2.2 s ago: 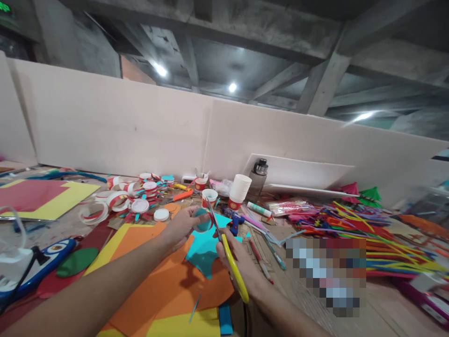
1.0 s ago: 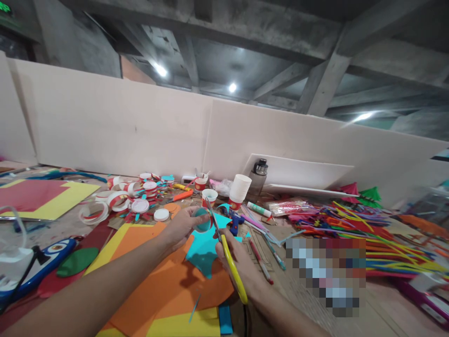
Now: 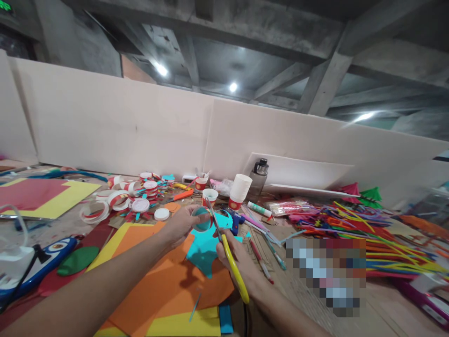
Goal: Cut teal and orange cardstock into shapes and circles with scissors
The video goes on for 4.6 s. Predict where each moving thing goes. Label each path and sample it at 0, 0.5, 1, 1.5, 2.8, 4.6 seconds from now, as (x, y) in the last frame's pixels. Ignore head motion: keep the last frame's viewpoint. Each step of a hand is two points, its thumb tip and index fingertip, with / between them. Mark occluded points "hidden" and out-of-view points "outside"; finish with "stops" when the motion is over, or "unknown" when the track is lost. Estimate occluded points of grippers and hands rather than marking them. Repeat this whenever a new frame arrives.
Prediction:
yellow-handled scissors: (224, 239) (225, 240) (226, 239) (226, 241) (232, 233) (228, 242)
paper cup ring with teal cardstock circle: (201, 219) (202, 219) (202, 219) (201, 219) (201, 217) (198, 236)
left hand: (213, 216)/(209, 219) (213, 217)/(210, 218) (212, 216)/(210, 217) (210, 217)/(208, 215) (205, 224)/(209, 210) (178, 218)/(181, 212)
right hand: (216, 243)/(215, 244) (213, 248)/(215, 245) (217, 243)/(217, 248) (214, 246)/(218, 247) (222, 234)/(226, 240) (232, 245)/(232, 234)

